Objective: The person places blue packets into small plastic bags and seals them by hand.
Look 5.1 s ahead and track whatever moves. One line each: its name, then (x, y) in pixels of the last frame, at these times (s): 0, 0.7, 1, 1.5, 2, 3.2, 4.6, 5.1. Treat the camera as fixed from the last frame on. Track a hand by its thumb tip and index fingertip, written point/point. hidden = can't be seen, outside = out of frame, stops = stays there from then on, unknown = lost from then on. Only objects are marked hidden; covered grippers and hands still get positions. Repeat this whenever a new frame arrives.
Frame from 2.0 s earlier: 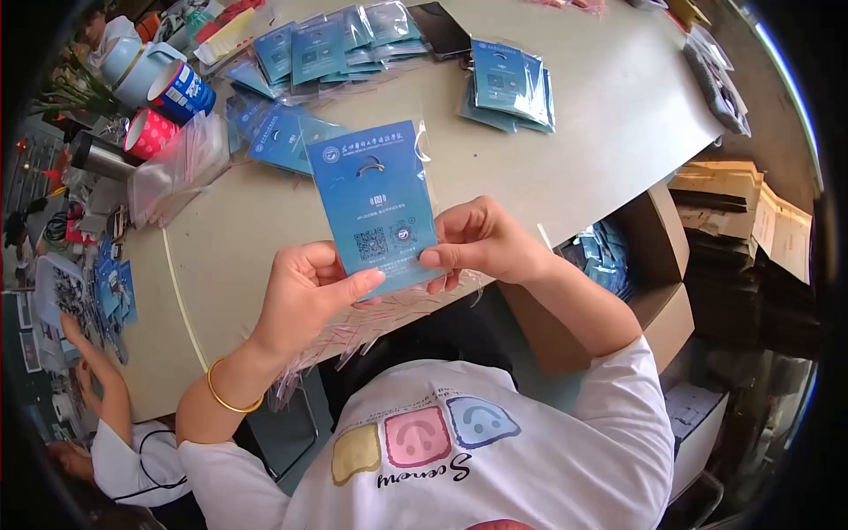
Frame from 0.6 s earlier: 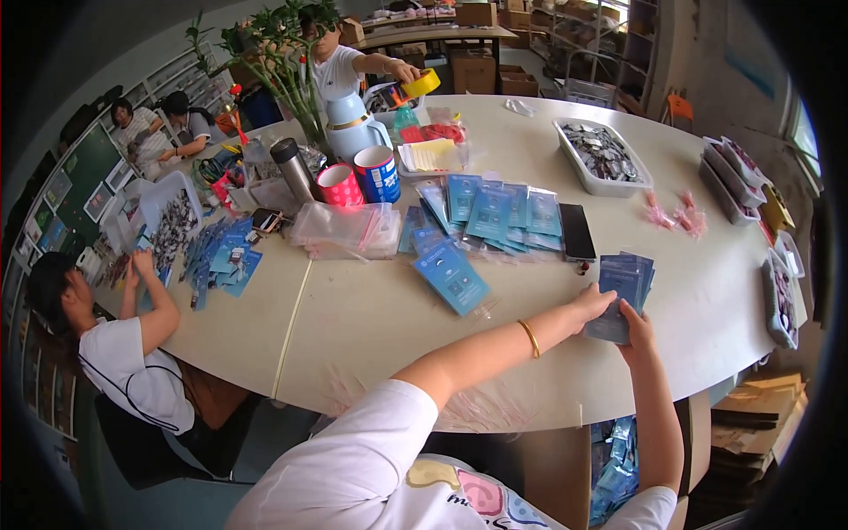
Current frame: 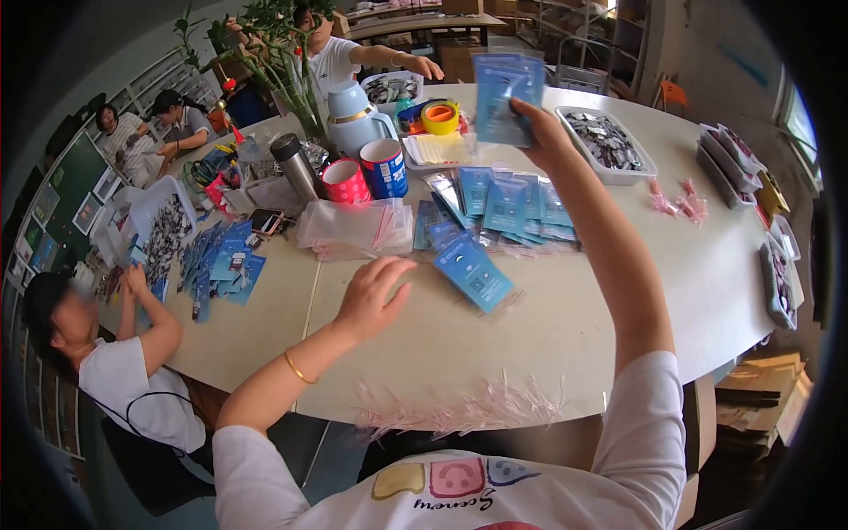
stack of bagged blue packets: (507, 98) (407, 78) (405, 75) (408, 64) (397, 68) hidden hidden hidden
blue packet in clear bag: (473, 273) (473, 273) (473, 273) (473, 273) (473, 273) hidden (410, 308) (413, 310)
left hand: (407, 287)/(410, 265) (362, 353)/(354, 312) (362, 351)/(354, 310) (364, 355)/(356, 313) (364, 356)/(355, 314) (519, 353)/(539, 279) (413, 319)/(417, 289) (433, 348)/(449, 310)
right hand: (511, 96)/(507, 102) (398, 77)/(399, 82) (397, 73)/(399, 79) (402, 61)/(408, 68) (389, 72)/(408, 75) (428, 316)/(406, 300) (466, 325)/(469, 320) (463, 350)/(459, 346)

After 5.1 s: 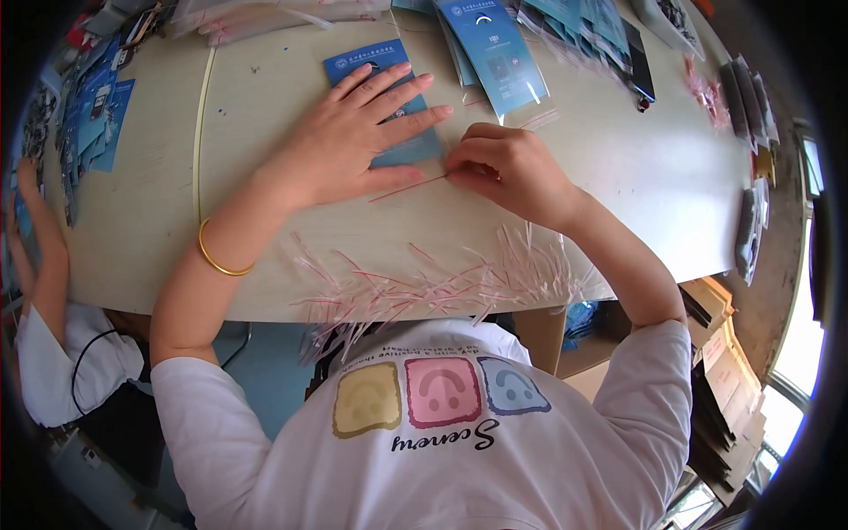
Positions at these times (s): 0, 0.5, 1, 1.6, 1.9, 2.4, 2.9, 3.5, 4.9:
blue packet in clear bag: (387, 109) (383, 105) (360, 101) (384, 111) (388, 110) (386, 104) (388, 116) (382, 118) (406, 121)
thin red and clear peel-off strip: (409, 187) (651, 186) (584, 264) hidden hidden hidden hidden hidden hidden
left hand: (414, 171)/(445, 110) (408, 166)/(439, 110) (385, 165)/(416, 101) (409, 179)/(441, 109) (410, 181)/(440, 102) (401, 221)/(397, 172) (385, 196)/(385, 187) (366, 194)/(351, 192) (351, 245)/(400, 181)
right hand: (462, 177)/(458, 171) (653, 238)/(645, 226) (583, 289)/(585, 287) (460, 209)/(451, 180) (450, 195)/(453, 177) (452, 177)/(447, 166) (453, 191)/(443, 174) (453, 176)/(454, 164) (456, 179)/(462, 169)

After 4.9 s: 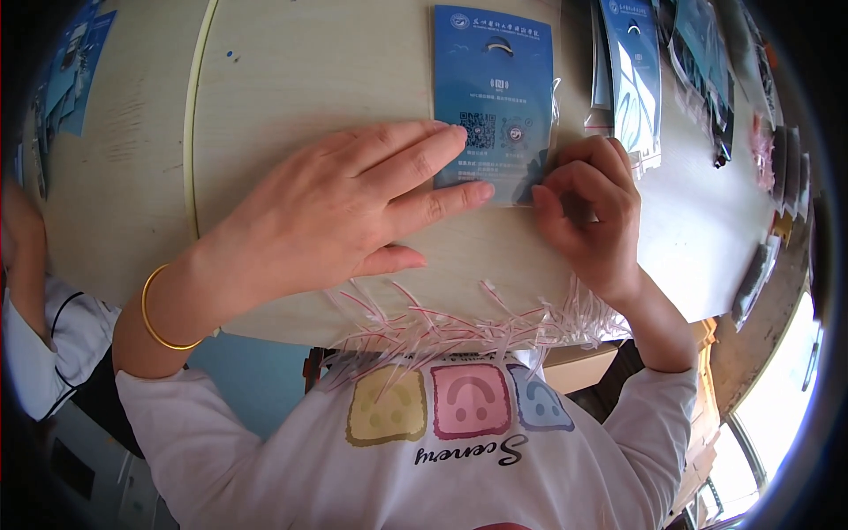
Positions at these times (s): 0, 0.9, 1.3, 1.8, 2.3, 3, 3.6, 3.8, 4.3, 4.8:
blue packet in clear bag: (493, 106) (473, 100) (469, 100) (714, 169) (715, 220) stops
blue packet in clear bag: (635, 77) (635, 77) (635, 77) (635, 77) (610, 79) (489, 114) (485, 111) (494, 104) (509, 119) (498, 118)
thin red and clear peel-off strip: hidden hidden hidden hidden (599, 165) (468, 219) (578, 384) (658, 306) hidden hidden
left hand: (397, 255)/(484, 198) (384, 242)/(468, 189) (396, 234)/(467, 170) (417, 184)/(473, 146) (550, 117)/(596, 123) (468, 204)/(534, 156) (439, 179)/(514, 138) (442, 172)/(514, 131) (446, 183)/(512, 136) (402, 249)/(432, 203)
right hand: (538, 198)/(551, 192) (585, 217)/(562, 181) (523, 150)/(522, 169) (718, 227)/(706, 223) (676, 237)/(676, 239) (509, 232)/(521, 221) (608, 377)/(614, 379) (648, 326)/(652, 326) (686, 303)/(680, 302) (519, 251)/(517, 240)

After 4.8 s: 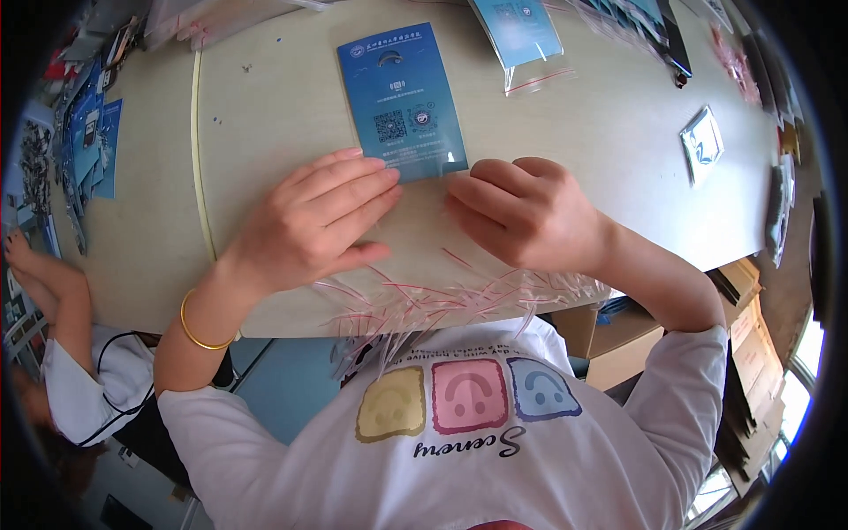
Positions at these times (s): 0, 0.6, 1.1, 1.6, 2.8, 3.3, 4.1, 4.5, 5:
blue packet in clear bag: (403, 106) (404, 107) (399, 116) (418, 116) (440, 121) (438, 123) (425, 118) (415, 115) (703, 124)
blue packet in clear bag: (518, 29) (518, 29) (518, 29) (518, 29) (518, 29) (518, 29) (518, 29) (518, 29) (516, 6)
left hand: (375, 238)/(386, 193) (380, 219)/(390, 195) (375, 216)/(378, 205) (375, 199)/(365, 197) unknown
right hand: (484, 220)/(476, 208) (479, 216)/(467, 195) (485, 196)/(478, 182) (481, 188)/(492, 184) (492, 194)/(502, 190) (492, 191)/(503, 189) (554, 183)/(512, 154) (472, 147)/(482, 155) (720, 167)/(714, 158)

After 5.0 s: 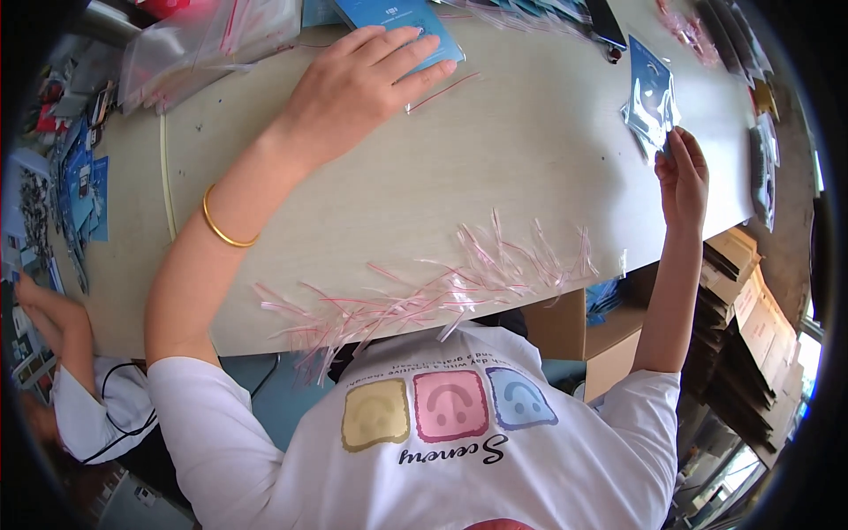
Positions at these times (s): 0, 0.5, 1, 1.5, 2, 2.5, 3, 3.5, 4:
blue packet in clear bag: (652, 95) (669, 121) stops
blue packet in clear bag: (404, 29) (333, 140) (333, 140) (340, 130) (338, 133) (332, 142) (324, 142) (332, 145) (335, 146)
thin red and clear peel-off strip: (443, 91) (370, 217) (376, 226) (627, 223) (587, 241) hidden hidden hidden hidden
left hand: (391, 81)/(435, 66) (315, 208)/(363, 182) (372, 205)/(405, 152) (349, 189)/(387, 141) (344, 189)/(376, 137) (326, 247)/(335, 218) (340, 244)/(338, 220) (334, 236)/(334, 224) (327, 226)/(312, 222)
right hand: (674, 134)/(668, 126) (673, 123)/(674, 117) (417, 212)/(412, 200) (628, 256)/(630, 256) (609, 254)/(636, 265) (439, 239)/(424, 226) (417, 237)/(402, 198) (431, 206)/(416, 192) (428, 196)/(431, 190)

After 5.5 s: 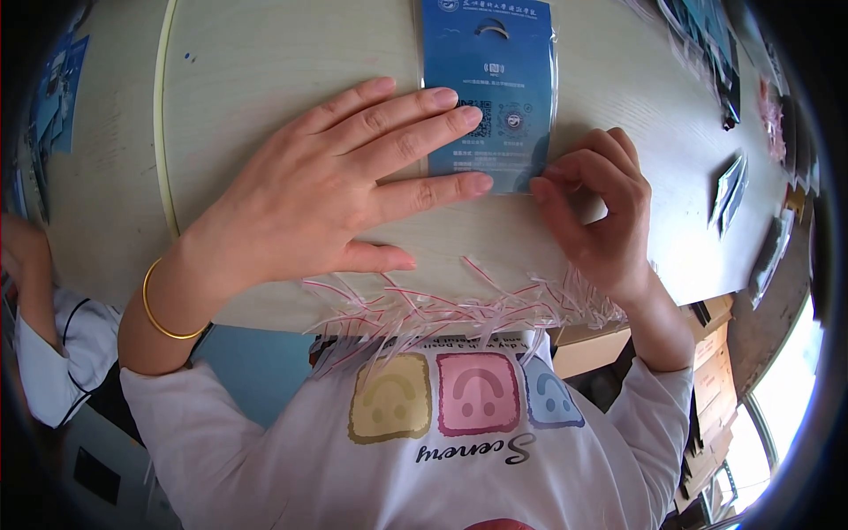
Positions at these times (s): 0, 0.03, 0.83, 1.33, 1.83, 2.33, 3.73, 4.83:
blue packet in clear bag: (488, 95) (488, 96) (469, 88) (478, 110) (734, 175) (736, 188) stops
blue packet in clear bag: hidden hidden hidden hidden outside (489, 68) (489, 70) (500, 91)
left hand: (382, 257)/(481, 192) (383, 257)/(480, 191) (382, 254)/(461, 181) (397, 258)/(452, 171) outside (462, 148)/(507, 124) (452, 148)/(535, 123) (438, 202)/(440, 198)
right hand: (549, 186)/(558, 181) (548, 186)/(558, 181) (585, 195)/(543, 155) (526, 178)/(532, 173) (742, 212)/(737, 205) (612, 212)/(620, 197) (688, 279)/(699, 289) (552, 224)/(561, 189)

